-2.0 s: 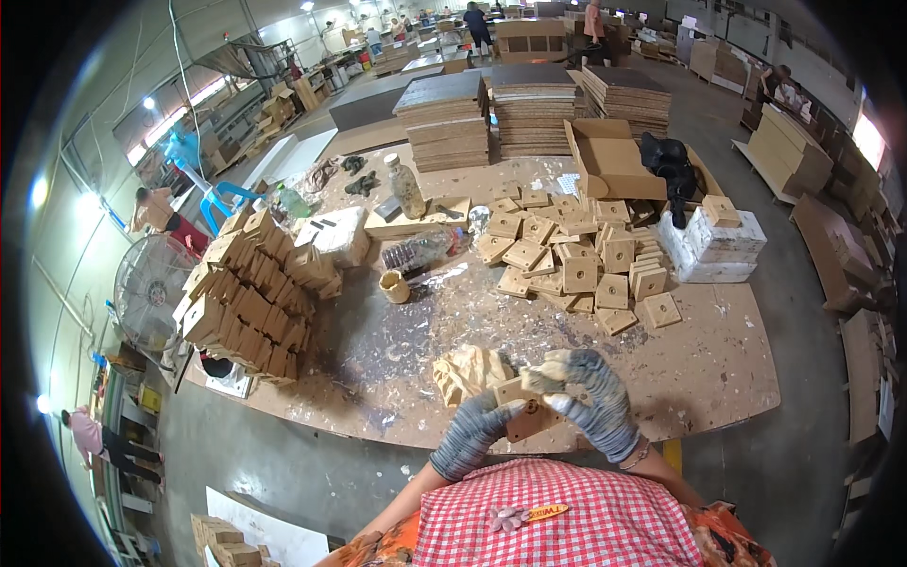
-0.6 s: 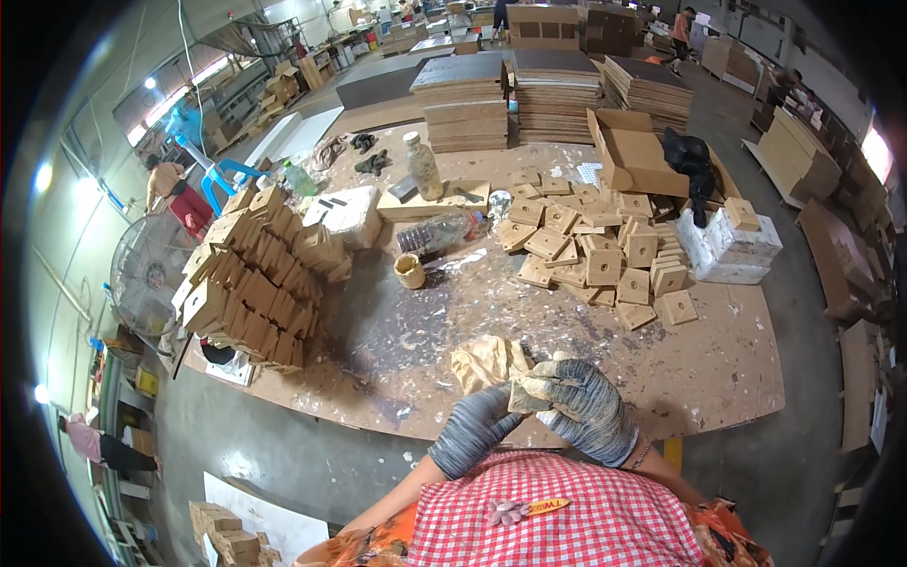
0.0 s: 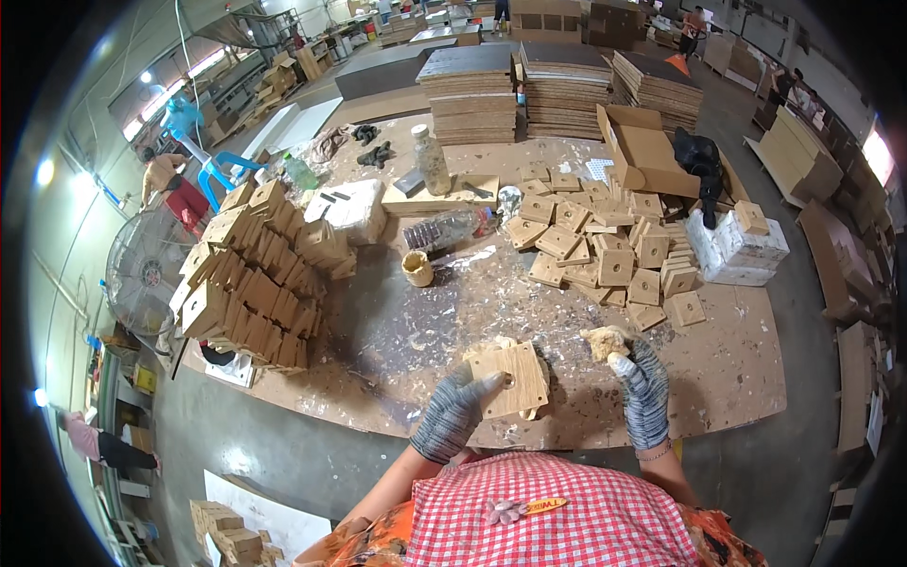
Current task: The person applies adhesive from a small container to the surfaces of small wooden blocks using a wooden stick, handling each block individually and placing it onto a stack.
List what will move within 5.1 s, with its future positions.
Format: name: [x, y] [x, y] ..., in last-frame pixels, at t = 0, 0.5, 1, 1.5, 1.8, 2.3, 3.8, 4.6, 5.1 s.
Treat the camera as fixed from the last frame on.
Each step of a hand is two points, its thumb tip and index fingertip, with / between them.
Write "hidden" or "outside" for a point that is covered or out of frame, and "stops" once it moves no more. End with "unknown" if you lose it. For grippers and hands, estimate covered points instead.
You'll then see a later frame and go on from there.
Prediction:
square wooden block with holes: [510, 380] [501, 378] [481, 372] [425, 369] [404, 389] [441, 413] [483, 345] [424, 342] [413, 342]
small folded piece of sandpaper: [605, 343] [570, 370] [555, 367] [545, 365] [540, 364] [542, 355] [561, 337] [557, 335] [551, 330]
left hand: [498, 375]/[502, 365] [485, 371]/[495, 376] [466, 368]/[484, 367] [451, 367]/[507, 373] [440, 378]/[494, 384] [458, 392]/[502, 394] [464, 342]/[477, 345] [451, 341]/[485, 344] [441, 339]/[481, 351]
right hand: [615, 358]/[615, 333] [575, 386]/[581, 364] [562, 386]/[570, 360] [553, 386]/[563, 360] [549, 385]/[558, 356] [552, 376]/[559, 349] [570, 355]/[580, 332] [566, 352]/[575, 330] [561, 351]/[570, 328]

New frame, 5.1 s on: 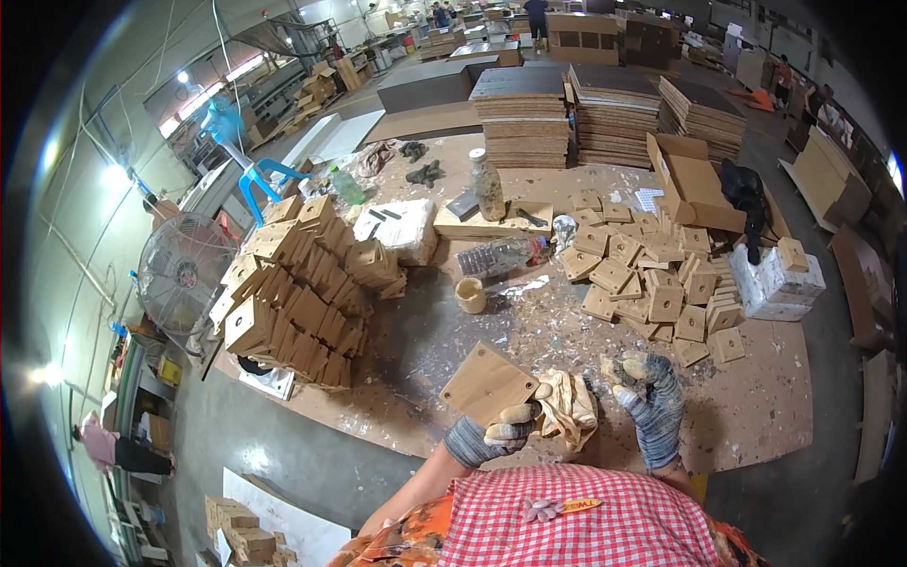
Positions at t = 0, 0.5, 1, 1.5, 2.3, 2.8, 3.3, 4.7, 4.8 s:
square wooden block with holes: [489, 386] [479, 397] [453, 362] [400, 321] [361, 257] stops
square wooden block with holes: hidden hidden hidden hidden hidden hidden hidden [611, 363] [604, 381]
small folded piece of sandpaper: [612, 371] [609, 371] [594, 370] [582, 377] [610, 410] [602, 409] [653, 425] [688, 428] [677, 420]
left hand: [504, 375]/[545, 390] [504, 381]/[540, 381] [439, 371]/[455, 371] [392, 330]/[402, 327] [342, 255]/[349, 256] [343, 259]/[349, 260] [491, 272]/[498, 270] [609, 368]/[609, 365] [603, 384]/[606, 379]
right hand: [620, 392]/[630, 370] [614, 389]/[624, 369] [600, 387]/[611, 367] [589, 396]/[603, 374] [610, 426]/[627, 405] [599, 417]/[604, 400] [657, 440]/[665, 420] [685, 444]/[693, 424] [678, 437]/[682, 417]

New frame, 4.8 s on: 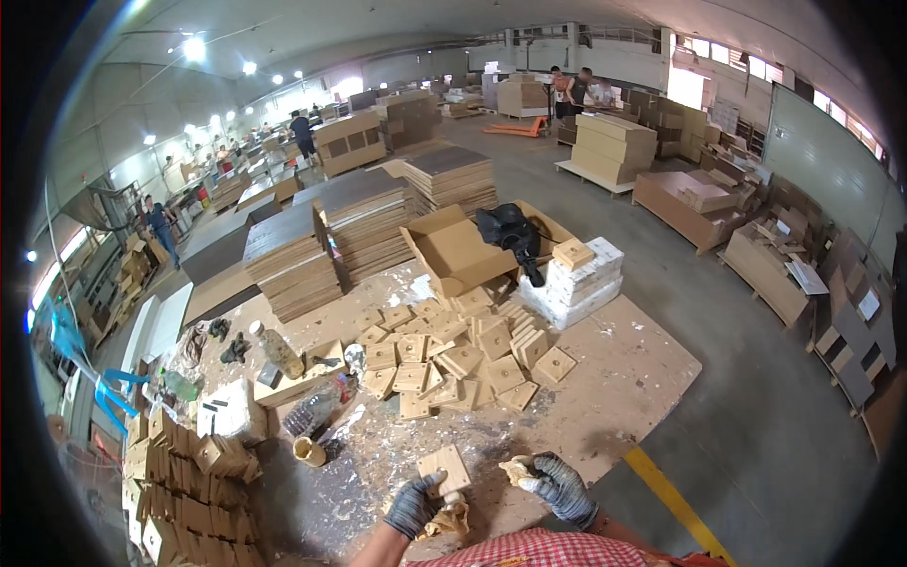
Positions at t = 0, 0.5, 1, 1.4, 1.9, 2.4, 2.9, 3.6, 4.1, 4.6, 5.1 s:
square wooden block with holes: [444, 471] [433, 495] [406, 500] [414, 501] [407, 504] [392, 491] [391, 480] [396, 474] [420, 490] [404, 466] [397, 475]
small folded piece of sandpaper: [516, 471] [466, 474] [394, 506] [417, 488] [448, 461] [431, 501] [429, 486] [438, 469] [442, 464] [411, 500] [461, 456]
left hand: [442, 474]/[446, 468] [426, 500]/[436, 496] [419, 510]/[422, 502] [423, 510]/[425, 501] [401, 509]/[413, 500] [387, 498]/[401, 490] [384, 482]/[400, 474] [389, 482]/[401, 470] [414, 501]/[421, 490] [393, 477]/[411, 472] [382, 486]/[398, 474]
right hand: [525, 483]/[520, 464] [491, 475]/[473, 463] [424, 515]/[405, 492] [443, 503]/[427, 478] [470, 472]/[461, 449] [460, 504]/[442, 490] [451, 501]/[435, 480] [461, 483]/[450, 461] [460, 478]/[452, 456] [433, 515]/[414, 498] [471, 468]/[469, 446]

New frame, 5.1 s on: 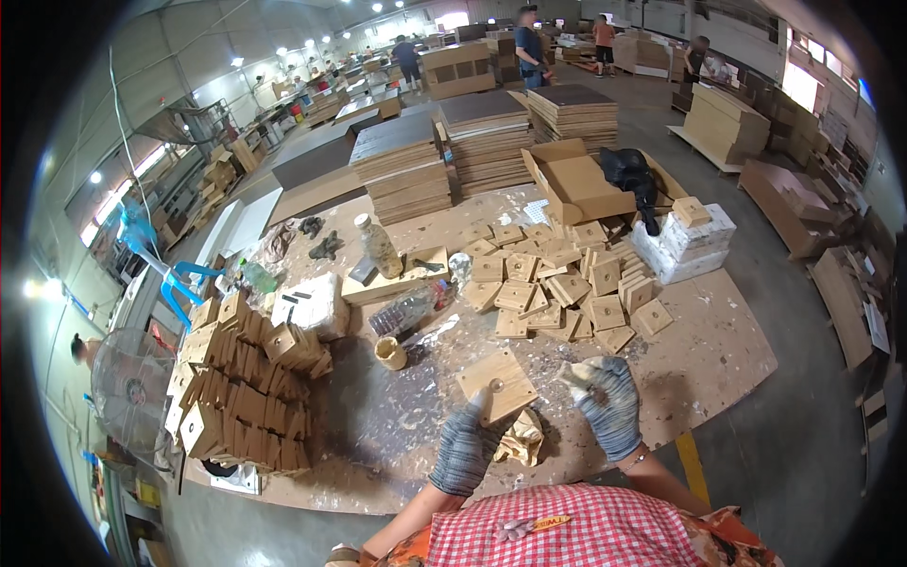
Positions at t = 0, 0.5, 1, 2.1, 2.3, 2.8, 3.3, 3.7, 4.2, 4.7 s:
square wooden block with holes: [497, 386] [496, 396] [496, 397] [447, 434] [407, 443] [365, 467] [353, 474] [359, 476] [356, 465] [413, 438]
small folded piece of sandpaper: [574, 376] [563, 395] [549, 420] [488, 423] [462, 437] [440, 445] [440, 445] [440, 445] [440, 445] hidden
flat wooden glue stick: hidden hidden hidden hidden hidden [392, 344] [393, 350] [391, 351] [406, 367] [452, 420]
left hand: [481, 394]/[496, 386] [480, 395]/[502, 400] [475, 400]/[497, 404] [438, 439]/[450, 429] [398, 450]/[406, 441] [364, 473]/[342, 451] [354, 476]/[331, 458] [362, 476]/[335, 460] [356, 466]/[330, 449] [395, 440]/[402, 427]
right hand: [574, 393]/[579, 369] [571, 412]/[578, 390] [556, 435]/[554, 414] [495, 437]/[489, 422] [453, 438]/[449, 429] [396, 344]/[393, 335] [393, 351]/[393, 346] [392, 357]/[396, 351] [421, 369]/[421, 365] [465, 419]/[455, 415]

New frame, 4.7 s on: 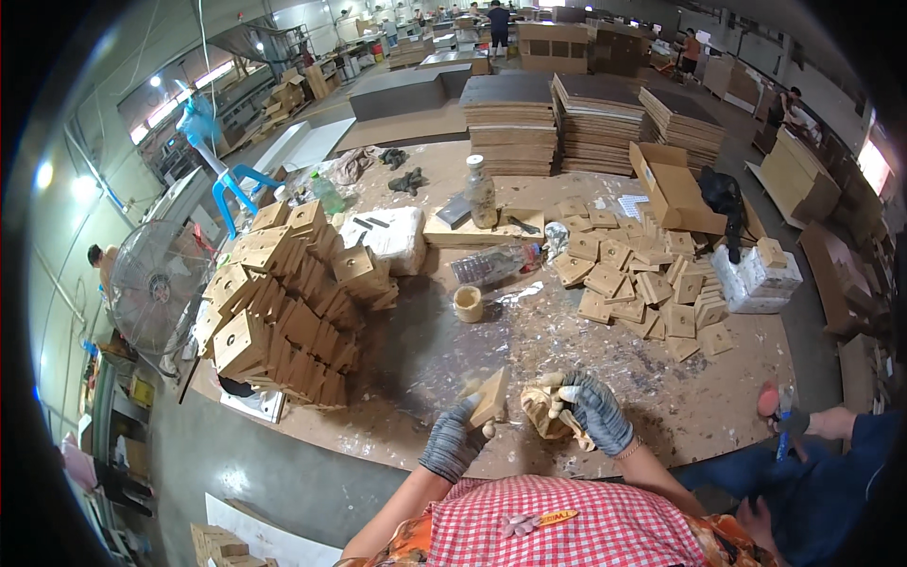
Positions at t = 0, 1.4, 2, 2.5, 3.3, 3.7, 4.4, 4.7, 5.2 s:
square wooden block with holes: [490, 398] [533, 390] [504, 394] [490, 410] [505, 454] [465, 441] [424, 402] [428, 397] [448, 403]
flat wooden glue stick: [550, 388] [585, 402] [540, 408] [530, 431] [553, 477] [535, 463] [489, 411] [497, 411] [513, 410]
left hand: [474, 397]/[479, 385] [521, 386]/[516, 372] [492, 392]/[492, 375] [474, 410]/[475, 392] [492, 457]/[488, 434] [464, 446]/[422, 400] [421, 424]/[413, 389] [430, 421]/[422, 385] [451, 419]/[453, 385]
right hand: [566, 389]/[552, 384] [591, 410]/[595, 392] [557, 418]/[564, 398] [546, 437]/[554, 414] [570, 482]/[575, 462] [548, 469]/[552, 449] [491, 421]/[500, 401] [495, 415]/[504, 392] [516, 415]/[521, 391]

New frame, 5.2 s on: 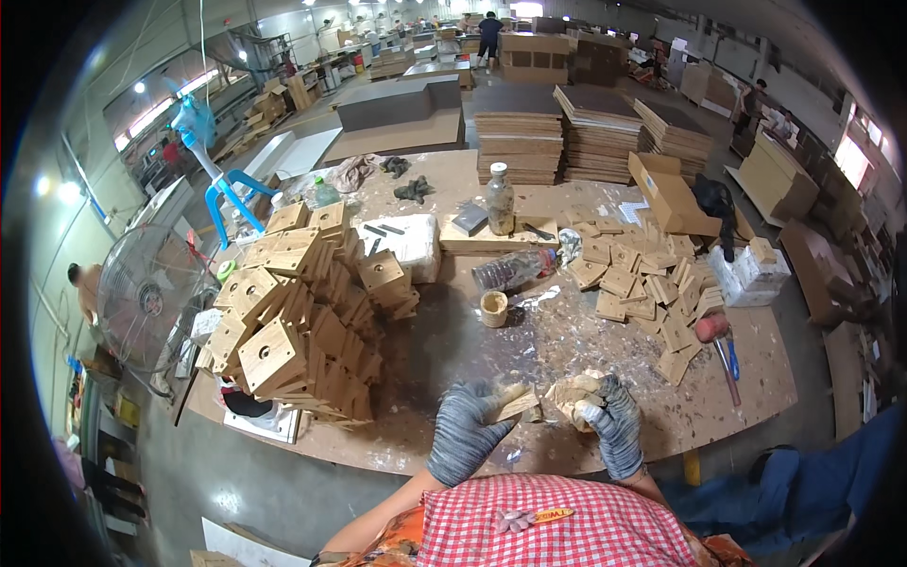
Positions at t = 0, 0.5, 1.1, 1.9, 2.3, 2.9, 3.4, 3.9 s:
square wooden block with holes: [513, 403] [522, 407] [526, 400] [523, 389] [518, 370] [518, 334] [535, 337] [518, 328]
flat wooden glue stick: [578, 401] [580, 402] [591, 400] [590, 397] [588, 371] [579, 355] [555, 357] [563, 361]
left hand: [517, 418]/[517, 384] [521, 423]/[533, 386] [527, 421]/[540, 381] [527, 406]/[534, 371] [520, 370]/[516, 366] [508, 338]/[526, 350] [523, 342]/[537, 359] [516, 344]/[524, 352]
right hand: [583, 405]/[582, 383] [585, 409]/[591, 387] [591, 407]/[597, 386] [586, 404]/[594, 386] [599, 382]/[601, 368] [593, 366]/[594, 348] [571, 370]/[575, 360] [576, 376]/[577, 359]

